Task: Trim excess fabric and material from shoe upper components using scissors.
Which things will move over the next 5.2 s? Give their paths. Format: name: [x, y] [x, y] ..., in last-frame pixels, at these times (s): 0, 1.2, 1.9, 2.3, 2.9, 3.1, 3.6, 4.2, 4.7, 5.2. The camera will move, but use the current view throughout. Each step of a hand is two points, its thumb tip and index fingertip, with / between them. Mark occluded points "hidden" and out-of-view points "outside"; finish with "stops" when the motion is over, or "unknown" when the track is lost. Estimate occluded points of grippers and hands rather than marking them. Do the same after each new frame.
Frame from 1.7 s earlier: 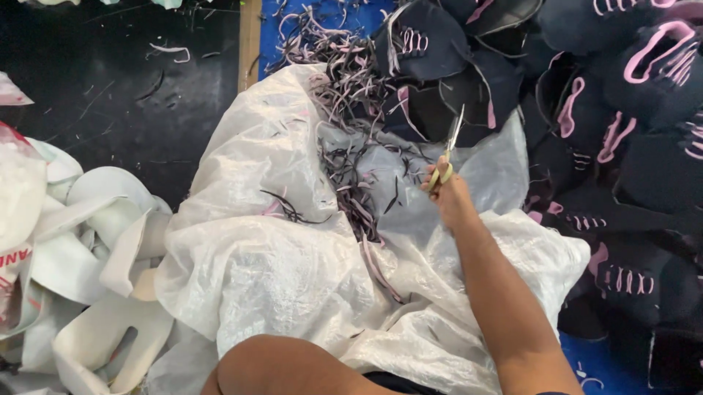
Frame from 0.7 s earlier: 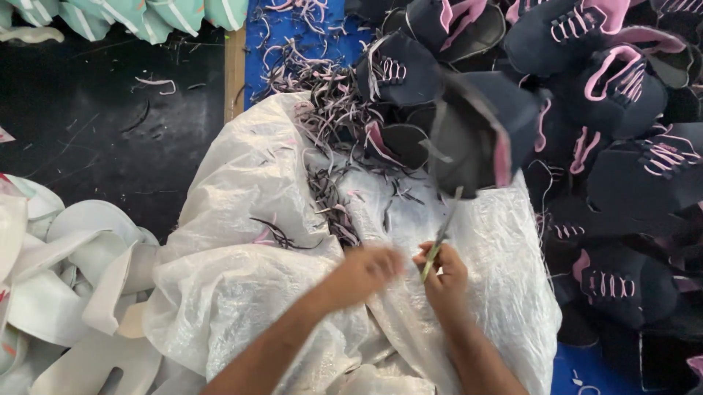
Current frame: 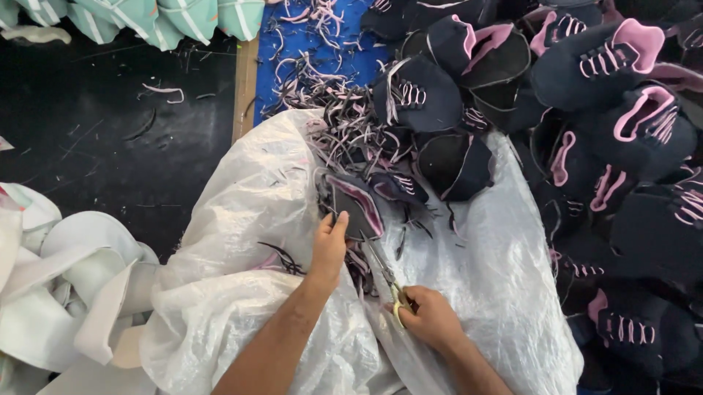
scissors with brass handles: [389, 280] hidden [423, 297] [403, 257] [395, 272] [393, 269] [395, 269] [422, 253] [452, 250] [428, 251]
large navy shoe upper with pink laces: [354, 206] [445, 261] [431, 252] [348, 159] [388, 200] [384, 204] [382, 203] [365, 209] [407, 282] [382, 282]
left hand: [342, 214]/[351, 216] [392, 249]/[391, 238] [401, 269]/[398, 249] [316, 196]/[325, 198] [331, 202]/[345, 200] [328, 201]/[342, 204] [328, 202]/[342, 204] [314, 205]/[329, 217] [381, 244]/[388, 253] [366, 227]/[358, 245]
right hand: [390, 307]/[410, 309] [420, 277]/[427, 253] [434, 269]/[420, 281] [394, 296]/[397, 286] [391, 308]/[411, 294] [388, 305]/[405, 298] [386, 305]/[406, 292] [403, 279]/[407, 270] [445, 265]/[427, 262] [414, 280]/[406, 276]

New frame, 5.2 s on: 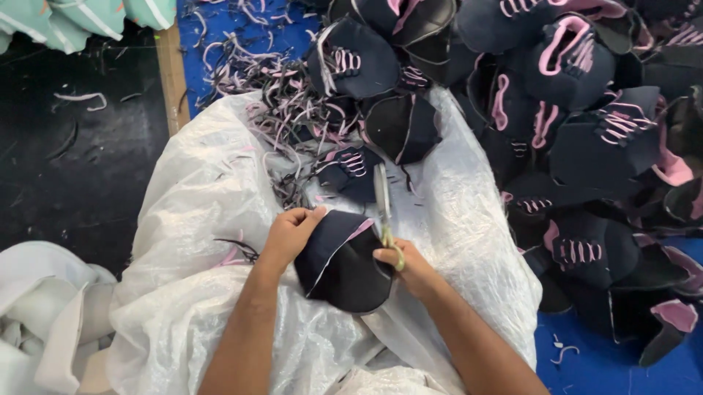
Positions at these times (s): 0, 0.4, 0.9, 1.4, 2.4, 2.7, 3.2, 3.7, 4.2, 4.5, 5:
scissors with brass handles: [386, 223] [571, 217] [361, 244] [348, 248] [351, 236] [385, 218] [381, 212] [347, 225] [325, 270] [353, 232] [396, 209]
large navy shoe upper with pink laces: [345, 261] [580, 102] hidden hidden hidden hidden hidden hidden hidden hidden hidden
small navy shoe upper with pink laces: [351, 172] [351, 172] [351, 172] [339, 172] [333, 167] [353, 160] [353, 160] [335, 159] [318, 206] [337, 220] [314, 184]
left hand: [320, 210]/[316, 230] [319, 209]/[317, 210] [319, 209]/[314, 208] [314, 209]/[268, 174] [298, 199]/[296, 190] [318, 209]/[309, 197] [325, 213]/[315, 200] [321, 210]/[312, 199] [303, 197]/[293, 179] [342, 238]/[320, 206] [285, 196]/[294, 199]
right hand: [377, 253]/[369, 250] [541, 208]/[522, 194] [367, 247]/[348, 272] [346, 271]/[342, 270] [343, 269]/[344, 268] [381, 227]/[365, 241] [378, 210]/[364, 231] [345, 241]/[350, 256] [339, 294]/[334, 287] [349, 260]/[348, 256] [382, 239]/[392, 230]

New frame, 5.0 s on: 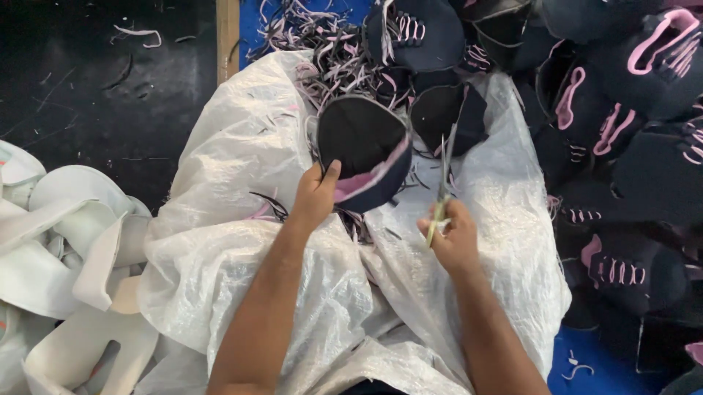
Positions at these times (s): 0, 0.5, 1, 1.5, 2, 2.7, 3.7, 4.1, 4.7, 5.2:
scissors with brass handles: [442, 192] [436, 200] [428, 198] [435, 204] [446, 196] [436, 194] [445, 202] [436, 194] [431, 194] [440, 188]
small navy shoe upper with pink laces: [364, 151] [364, 183] [366, 189] [367, 195] [371, 192] [366, 188] [394, 223] [390, 226] [396, 227] [389, 216]
left hand: [333, 160]/[340, 165] [335, 178]/[346, 183] [340, 184]/[346, 193] [346, 193]/[351, 186] [349, 190]/[352, 186] [344, 184]/[350, 175] [393, 208]/[374, 170] [392, 198]/[375, 151] [427, 261]/[421, 247] [375, 198]/[363, 183]
right hand: [422, 219]/[433, 213] [424, 228]/[457, 209] [417, 225]/[445, 211] [420, 227]/[442, 218] [432, 220]/[451, 228] [425, 214]/[448, 220] [418, 232]/[424, 220] [411, 229]/[414, 219] [411, 226]/[409, 217] [413, 221]/[417, 213]

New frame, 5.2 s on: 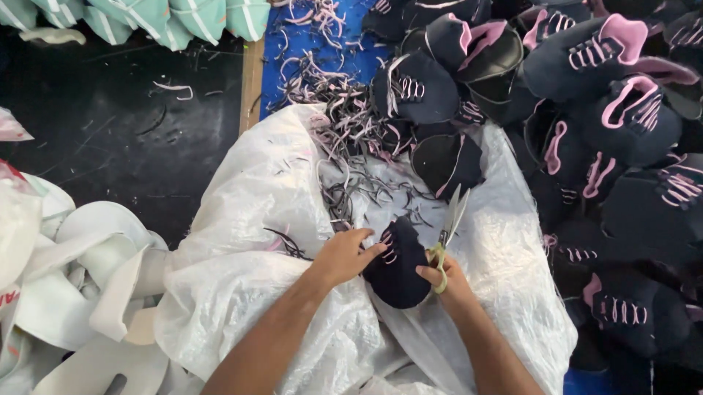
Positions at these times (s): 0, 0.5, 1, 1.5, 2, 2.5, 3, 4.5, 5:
scissors with brass handles: [445, 239] [423, 253] [416, 257] [424, 249] [421, 251] [425, 250] [424, 248] [425, 245] [397, 268]
small navy shoe upper with pink laces: [397, 264] [387, 275] [387, 280] [382, 257] [379, 254] [378, 253] [378, 251] [379, 249] [350, 215]
left hand: [384, 248]/[372, 233] [399, 262]/[381, 228] [397, 264]/[371, 249] [392, 246]/[366, 222] [391, 242]/[364, 221] [389, 238]/[361, 221] [389, 236]/[361, 221] [391, 236]/[362, 218] [340, 189]/[331, 193]
right hand: [420, 270]/[423, 264] [407, 288]/[409, 277] [404, 289]/[403, 277] [404, 280]/[409, 277] [405, 282]/[408, 274] [404, 280]/[409, 274] [405, 279]/[409, 273] [408, 277]/[410, 272] [401, 301]/[391, 292]

